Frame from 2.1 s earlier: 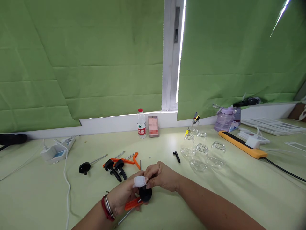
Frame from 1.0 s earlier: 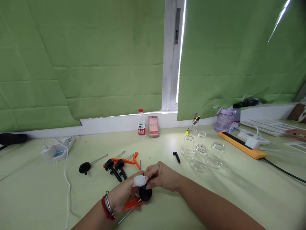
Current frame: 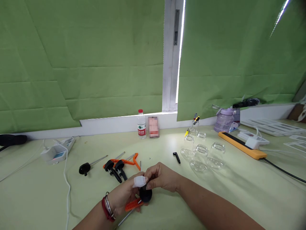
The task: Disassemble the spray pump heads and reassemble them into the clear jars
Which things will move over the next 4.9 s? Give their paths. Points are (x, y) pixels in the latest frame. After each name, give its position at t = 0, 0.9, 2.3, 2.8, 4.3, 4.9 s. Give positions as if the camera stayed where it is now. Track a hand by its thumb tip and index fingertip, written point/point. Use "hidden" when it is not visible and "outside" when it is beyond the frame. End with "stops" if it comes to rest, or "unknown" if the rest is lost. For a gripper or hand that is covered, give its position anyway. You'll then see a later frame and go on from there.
left hand: (146, 180)/(149, 181) (146, 178)/(148, 182) (144, 174)/(148, 183) (145, 173)/(149, 184) stops

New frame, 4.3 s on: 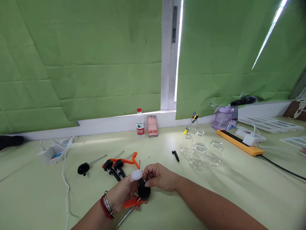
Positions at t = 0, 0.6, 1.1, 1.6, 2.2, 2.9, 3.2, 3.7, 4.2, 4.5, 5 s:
assembled black spray pump head with orange trigger: (142, 192) (142, 192) (143, 180) (138, 167) (134, 165) (94, 158) (95, 163) (99, 166) stops
black pump body with metal tube: (84, 168) (84, 168) (84, 168) (84, 168) (84, 168) (84, 168) (84, 168) (84, 168) (78, 167) (80, 166) (71, 165)
left hand: (143, 172)/(148, 183) (142, 171)/(146, 182) (131, 161)/(147, 169) (150, 200)/(139, 156) (139, 165)/(135, 155) (100, 156)/(92, 152) (97, 164)/(93, 159) (101, 164)/(98, 160) (86, 164)/(82, 163) (90, 166)/(83, 163) (85, 162)/(75, 163)
right hand: (145, 188)/(145, 181) (145, 187)/(145, 179) (146, 169)/(149, 174) (138, 181)/(141, 188) (148, 181)/(151, 184) (153, 168)/(149, 163) (173, 148)/(171, 145) (178, 152)/(174, 149) (169, 157)/(166, 156) (155, 163)/(151, 161) (138, 172)/(136, 173)

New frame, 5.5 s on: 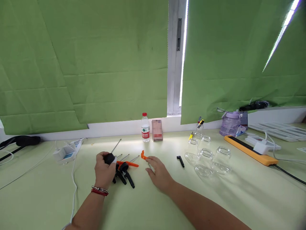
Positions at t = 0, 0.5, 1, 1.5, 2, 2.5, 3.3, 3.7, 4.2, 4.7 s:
black pump body with metal tube: (109, 158) (142, 173) (144, 173) (145, 174) (146, 170) (146, 171) (146, 175) (147, 176) (150, 178) (150, 183)
orange trigger lever: (144, 157) (165, 156) (164, 161) (165, 161) (161, 167) (159, 171) (157, 175) (157, 175) (155, 177) (156, 179)
left hand: (115, 158)/(108, 153) (147, 178)/(148, 169) (150, 182)/(148, 170) (150, 182)/(150, 168) (152, 177)/(149, 169) (153, 181)/(150, 169) (156, 187)/(152, 173) (156, 188)/(154, 174) (160, 190)/(156, 176) (151, 172)/(157, 175)
right hand: (148, 168)/(145, 161) (172, 158)/(172, 160) (167, 171)/(162, 169) (168, 170)/(163, 169) (166, 175)/(161, 176) (165, 180)/(162, 180) (164, 185)/(159, 184) (164, 185)/(159, 184) (163, 188)/(169, 193) (162, 189)/(161, 194)

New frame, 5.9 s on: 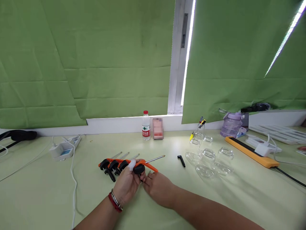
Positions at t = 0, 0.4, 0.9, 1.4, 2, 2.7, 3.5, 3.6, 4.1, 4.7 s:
black pump body with metal tube: (139, 169) (147, 174) (156, 183) (155, 184) (152, 179) (158, 195) (142, 170) stops
orange trigger lever: (148, 165) (155, 170) (160, 176) (154, 178) hidden hidden (144, 160) stops
black spray nozzle: (182, 160) (182, 160) (182, 160) (182, 160) (182, 160) (182, 160) (172, 162) (168, 166) (157, 174) (156, 175)
thin metal piston rod: hidden hidden (156, 169) hidden hidden hidden (147, 176) (147, 176) (149, 176) hidden
left hand: (137, 159)/(144, 162) (143, 164)/(151, 164) (152, 170)/(161, 172) (153, 171)/(158, 177) (150, 168)/(154, 173) (161, 194)/(160, 182) (146, 166)/(146, 168) (146, 166)/(146, 168) (148, 167)/(147, 168) (150, 177)/(146, 169)
right hand: (149, 187)/(146, 186) (149, 217)/(144, 216) (158, 163)/(157, 161) (154, 171)/(151, 172) (154, 182)/(146, 174) (152, 189)/(145, 190) (174, 164)/(170, 162) (170, 168)/(167, 168) (160, 177)/(153, 176) (159, 178)/(152, 175)

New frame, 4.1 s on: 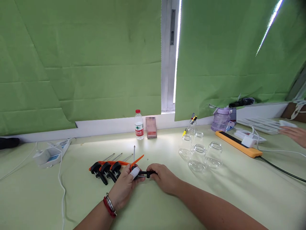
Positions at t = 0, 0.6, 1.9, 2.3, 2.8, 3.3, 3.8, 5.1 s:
black pump body with metal tube: (135, 171) (135, 171) (137, 164) (139, 164) (139, 165) (143, 168) (146, 171) (145, 170)
orange trigger lever: (138, 160) (138, 160) (141, 166) (138, 164) (135, 161) hidden hidden hidden
black spray nozzle: (150, 174) (148, 174) (150, 185) (148, 187) (148, 188) (147, 191) (149, 195) (150, 195)
left hand: (140, 167)/(139, 169) (142, 177)/(139, 170) (147, 186)/(138, 156) (153, 196)/(139, 156) (153, 195)/(142, 158) (150, 202)/(145, 162) (151, 206)/(147, 162) (156, 211)/(148, 162)
right hand: (153, 176)/(147, 175) (152, 177)/(145, 175) (145, 180)/(144, 176) (144, 182)/(144, 178) (144, 181)/(143, 178) (146, 183)/(144, 161) (145, 183)/(142, 164) (147, 182)/(142, 165)

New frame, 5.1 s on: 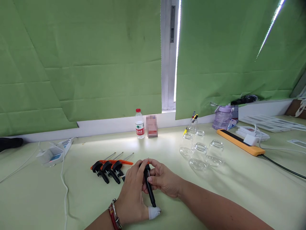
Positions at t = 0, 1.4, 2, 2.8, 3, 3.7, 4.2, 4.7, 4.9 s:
black pump body with metal tube: (146, 169) (145, 169) (144, 173) (143, 174) (144, 175) (144, 177) (145, 189) stops
orange trigger lever: hidden hidden hidden (137, 182) (137, 183) (136, 186) (133, 203) stops
black spray nozzle: (151, 193) (149, 191) (146, 187) (145, 188) (145, 189) (145, 189) (141, 184) stops
left hand: (157, 209)/(148, 161) (153, 207)/(147, 162) (152, 204)/(148, 164) (151, 204)/(147, 165) (153, 206)/(149, 165) (151, 201)/(151, 166) (141, 181)/(151, 182) (141, 174)/(149, 183) (140, 175)/(149, 184)
right hand: (148, 180)/(142, 164) (145, 179)/(145, 162) (149, 179)/(143, 166) (149, 175)/(146, 176) (149, 176)/(145, 178) (151, 172)/(146, 171) (155, 160)/(151, 156) (151, 162)/(151, 162) (152, 162)/(152, 164)

